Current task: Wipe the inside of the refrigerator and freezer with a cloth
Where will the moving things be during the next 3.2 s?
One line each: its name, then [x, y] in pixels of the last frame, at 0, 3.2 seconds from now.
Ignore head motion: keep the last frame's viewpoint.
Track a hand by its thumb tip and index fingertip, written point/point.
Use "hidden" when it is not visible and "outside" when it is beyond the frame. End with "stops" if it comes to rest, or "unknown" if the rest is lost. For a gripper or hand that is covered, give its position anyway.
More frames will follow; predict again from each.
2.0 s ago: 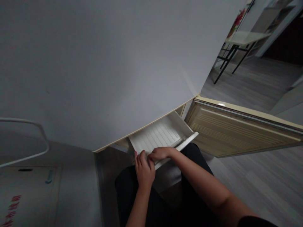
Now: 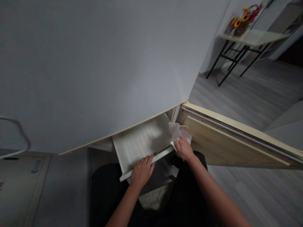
left hand: [152, 163]/[153, 158] [135, 177]/[134, 167]

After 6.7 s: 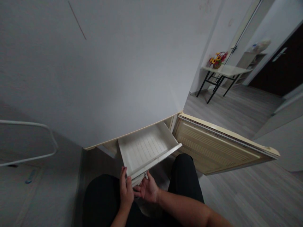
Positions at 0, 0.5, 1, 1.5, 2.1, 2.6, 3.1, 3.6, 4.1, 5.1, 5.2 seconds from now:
white cleaning cloth: [139, 180] [171, 159] [169, 159] [166, 162] [162, 154] [163, 154] [161, 160] [158, 163] [162, 152] [150, 164] [151, 162]
white plastic freezer drawer: [148, 149] [148, 149] [148, 149] [149, 148] [148, 143] [147, 140] [145, 136] stops
left hand: [129, 177]/[126, 168] [129, 176]/[128, 168] [128, 176]/[127, 169] [129, 176]/[127, 169] [151, 175]/[151, 162] [149, 160]/[154, 147] [150, 143]/[152, 131] [145, 137]/[149, 126] [153, 159]/[154, 161] [150, 163]/[147, 161] [147, 163]/[146, 163]
right hand: [146, 169]/[134, 177] [170, 160]/[167, 158] [163, 164]/[163, 161] [157, 170]/[158, 163] [155, 163]/[153, 160] [166, 151]/[165, 153] [164, 155]/[163, 156] [160, 158]/[160, 160] [155, 162]/[156, 165] stops

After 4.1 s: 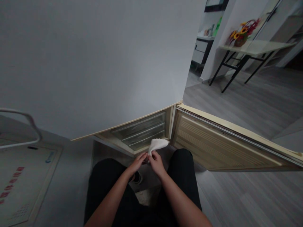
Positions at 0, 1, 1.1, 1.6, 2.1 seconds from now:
white cleaning cloth: [157, 146] [145, 157] [146, 155] [150, 149] [152, 149]
left hand: [147, 153]/[150, 154] [144, 155]/[143, 154] [141, 155]/[140, 155] [148, 158]/[151, 154] [144, 162]/[146, 157]
right hand: [149, 155]/[149, 158] [151, 155]/[150, 155] [151, 155]/[151, 155] [149, 152]/[143, 157] unknown

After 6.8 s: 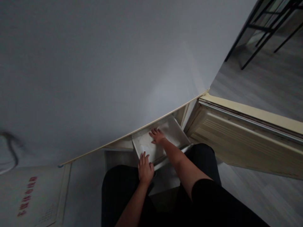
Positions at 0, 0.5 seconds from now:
white cleaning cloth: [154, 136] [147, 144]
right hand: [152, 143]/[150, 133] [149, 155]/[146, 143]

